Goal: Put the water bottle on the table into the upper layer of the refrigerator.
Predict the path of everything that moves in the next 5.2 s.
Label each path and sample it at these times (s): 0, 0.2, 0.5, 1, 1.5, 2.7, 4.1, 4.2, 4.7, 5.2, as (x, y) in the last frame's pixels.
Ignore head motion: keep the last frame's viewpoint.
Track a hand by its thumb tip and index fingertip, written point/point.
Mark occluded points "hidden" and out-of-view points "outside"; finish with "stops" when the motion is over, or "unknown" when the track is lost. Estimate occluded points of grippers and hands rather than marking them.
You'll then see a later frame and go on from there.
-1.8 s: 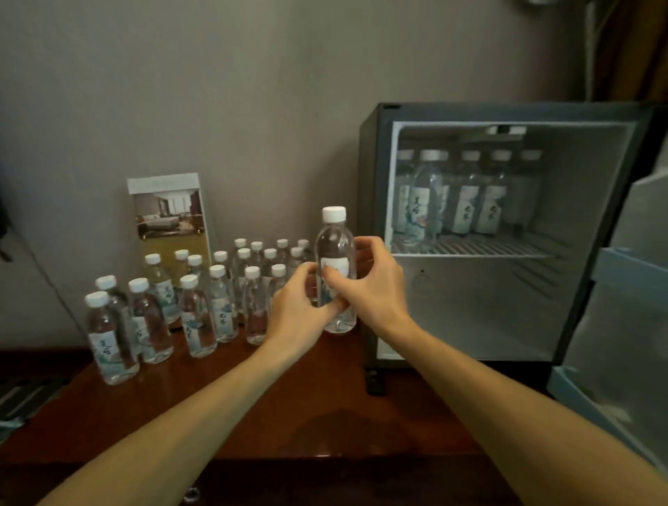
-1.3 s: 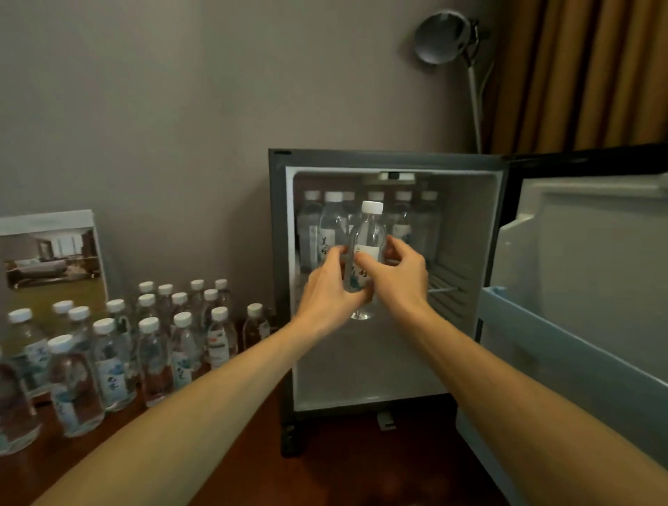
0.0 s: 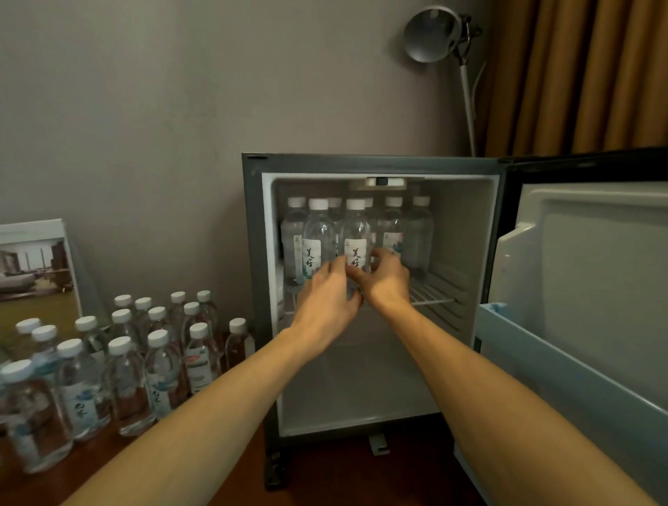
clear water bottle with white cap: (37, 417) (37, 417) (37, 417) (37, 417) (37, 417) (79, 392) (396, 252) (397, 247) (388, 245) (388, 248)
left hand: (358, 288)/(347, 253) (355, 292)/(344, 254) (336, 304)/(335, 279) (127, 379)/(129, 361) (24, 456)/outside (74, 421)/(59, 400) (398, 281)/(379, 247) (398, 277)/(380, 244) (381, 270)/(380, 255) (373, 276)/(368, 257)
right hand: (345, 266)/(360, 257) (347, 269)/(360, 260) (340, 283)/(349, 267) (140, 358)/(149, 340) (28, 429)/(61, 390) (61, 416)/(96, 378) (393, 258)/(397, 248) (394, 254)/(400, 244) (383, 254)/(399, 239) (374, 270)/(397, 259)

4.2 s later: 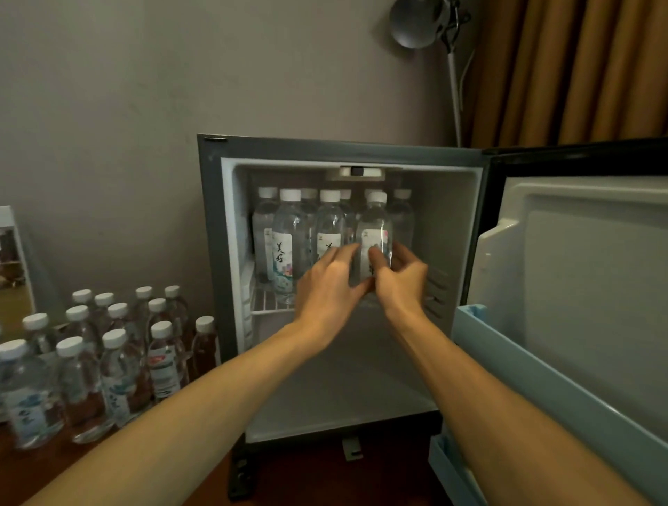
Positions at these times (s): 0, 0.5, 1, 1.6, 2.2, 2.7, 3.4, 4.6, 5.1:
clear water bottle with white cap: outside outside outside outside outside outside outside (382, 264) (412, 249)
left hand: (374, 275)/(356, 239) (357, 266)/(356, 250) (347, 273)/(342, 252) (102, 363)/(100, 347) outside outside outside (389, 293)/(369, 275) (402, 266)/(399, 257)
right hand: (370, 250)/(377, 239) (359, 249)/(378, 233) (349, 266)/(374, 255) (127, 327)/(133, 322) outside outside outside (381, 271)/(388, 256) (401, 261)/(422, 243)

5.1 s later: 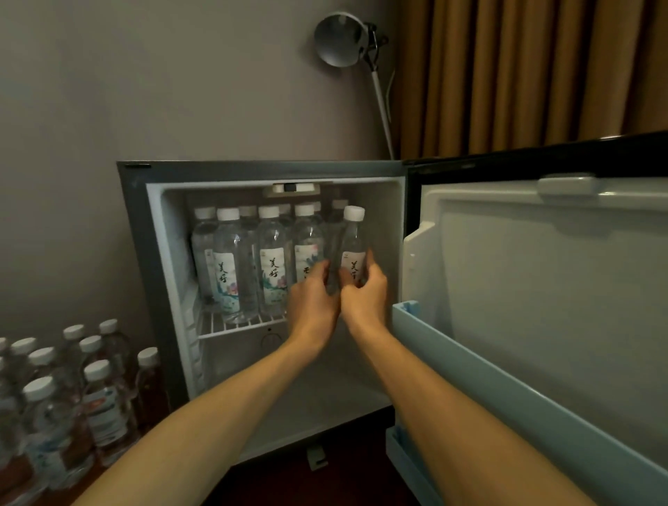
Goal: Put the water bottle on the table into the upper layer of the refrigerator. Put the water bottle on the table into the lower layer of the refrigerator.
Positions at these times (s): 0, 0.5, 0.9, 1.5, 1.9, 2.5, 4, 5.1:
clear water bottle with white cap: (353, 256) (340, 247) stops
clear water bottle with white cap: outside outside outside outside outside outside outside (264, 395)
left hand: (344, 273)/(341, 264) (329, 300)/(342, 282) (320, 310)/(331, 300) (139, 398)/(139, 386) outside outside outside (276, 410)/(262, 388)
right hand: (343, 268)/(361, 249) (342, 276)/(336, 254) (344, 285)/(346, 266) (168, 380)/(169, 376) (3, 487)/(17, 463) outside/(13, 401) outside/(15, 485) (258, 430)/(278, 385)

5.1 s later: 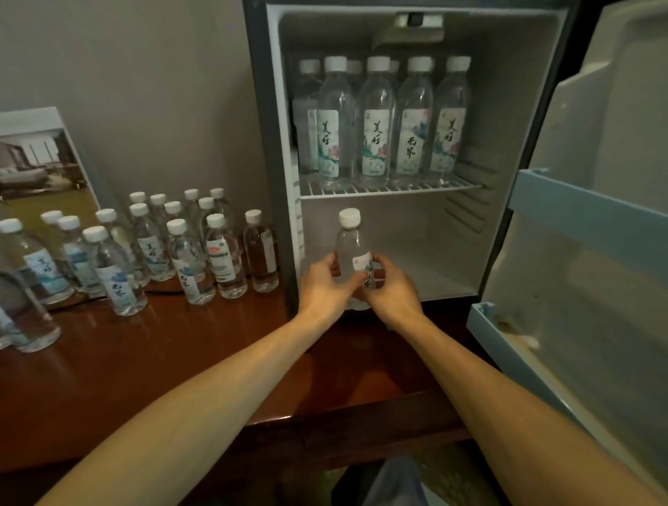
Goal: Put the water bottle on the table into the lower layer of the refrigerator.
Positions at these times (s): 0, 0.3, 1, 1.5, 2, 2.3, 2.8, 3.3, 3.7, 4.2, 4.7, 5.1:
clear water bottle with white cap: (354, 259) (351, 244) (325, 222) (320, 225) stops
clear water bottle with white cap: (189, 263) (189, 263) (189, 263) (189, 263) (189, 263) (189, 263) (189, 263) (187, 260) (163, 270) (223, 268) (359, 265) (368, 246)
left hand: (365, 272)/(352, 254) (354, 254)/(341, 236) (327, 220)/(308, 220) (334, 223)/(308, 218) (338, 261)/(341, 264) (270, 271)/(280, 280) (190, 284)/(169, 277) (199, 288)/(185, 270) (182, 294)/(162, 283) (245, 300)/(213, 285) (370, 295)/(343, 275) (377, 271)/(356, 256)
right hand: (347, 286)/(366, 255) (348, 264)/(358, 247) (328, 229)/(331, 233) (323, 241)/(325, 244) (342, 258)/(339, 247) (292, 257)/(290, 254) (192, 271)/(204, 245) (176, 265)/(192, 237) (152, 274)/(170, 234) (209, 275)/(245, 229) (350, 266)/(375, 239) (362, 250)/(382, 230)

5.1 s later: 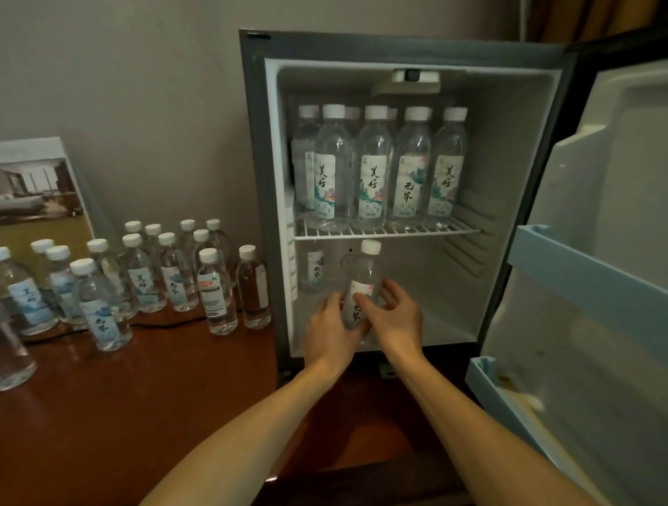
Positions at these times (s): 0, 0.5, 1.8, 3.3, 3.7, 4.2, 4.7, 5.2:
clear water bottle with white cap: (363, 289) (347, 270) (335, 266) stops
clear water bottle with white cap: (215, 292) (215, 292) (215, 292) (175, 311) (187, 327) (331, 319) (387, 287) (379, 274)
left hand: (372, 315)/(351, 298) (348, 297)/(338, 284) (251, 336)/(252, 341) (191, 330)/(182, 309) (217, 355)/(203, 327) (355, 347)/(320, 324) (388, 315)/(370, 294) (372, 298)/(364, 281)
right hand: (356, 293)/(378, 272) (342, 266)/(355, 250) (230, 314)/(243, 328) (160, 313)/(178, 280) (183, 319)/(199, 273) (309, 322)/(356, 295) (366, 304)/(388, 292) (370, 284)/(378, 264)

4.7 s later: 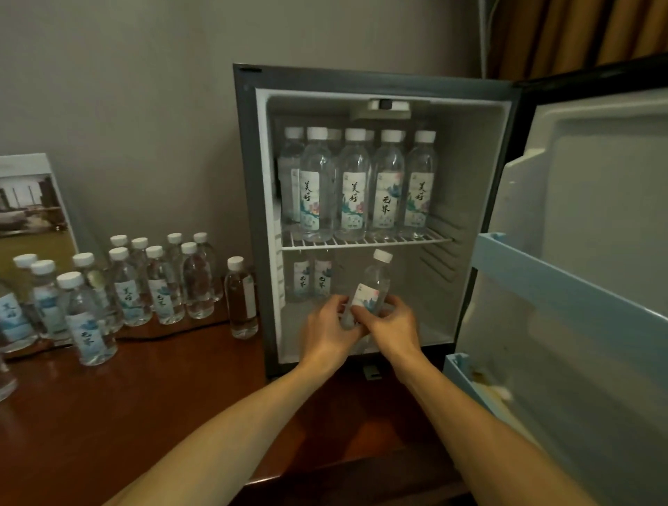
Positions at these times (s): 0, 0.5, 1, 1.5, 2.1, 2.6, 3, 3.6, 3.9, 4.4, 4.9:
clear water bottle with white cap: (368, 292) (361, 281) (350, 272) (346, 273) (346, 273) (346, 273) (346, 273) (346, 273) (346, 273) (346, 273) hidden
clear water bottle with white cap: (86, 319) (86, 319) (86, 319) (86, 319) (86, 319) (86, 319) (86, 319) (96, 322) (112, 322) (238, 325) (352, 306)
left hand: (370, 319)/(353, 299) (355, 304)/(348, 288) (346, 298)/(346, 280) (340, 300)/(338, 288) (272, 338)/(273, 346) (107, 361)/(95, 355) (80, 347)/(56, 341) (103, 358)/(84, 337) (124, 360)/(104, 336) (253, 368)/(225, 340) (358, 341)/(337, 311)
right hand: (349, 309)/(370, 297) (353, 291)/(360, 272) (343, 277)/(354, 265) (348, 290)/(367, 279) (266, 304)/(271, 307) (121, 342)/(137, 320) (86, 335)/(113, 308) (89, 352)/(99, 327) (105, 355)/(123, 324) (226, 362)/(243, 323) (344, 334)/(346, 311)

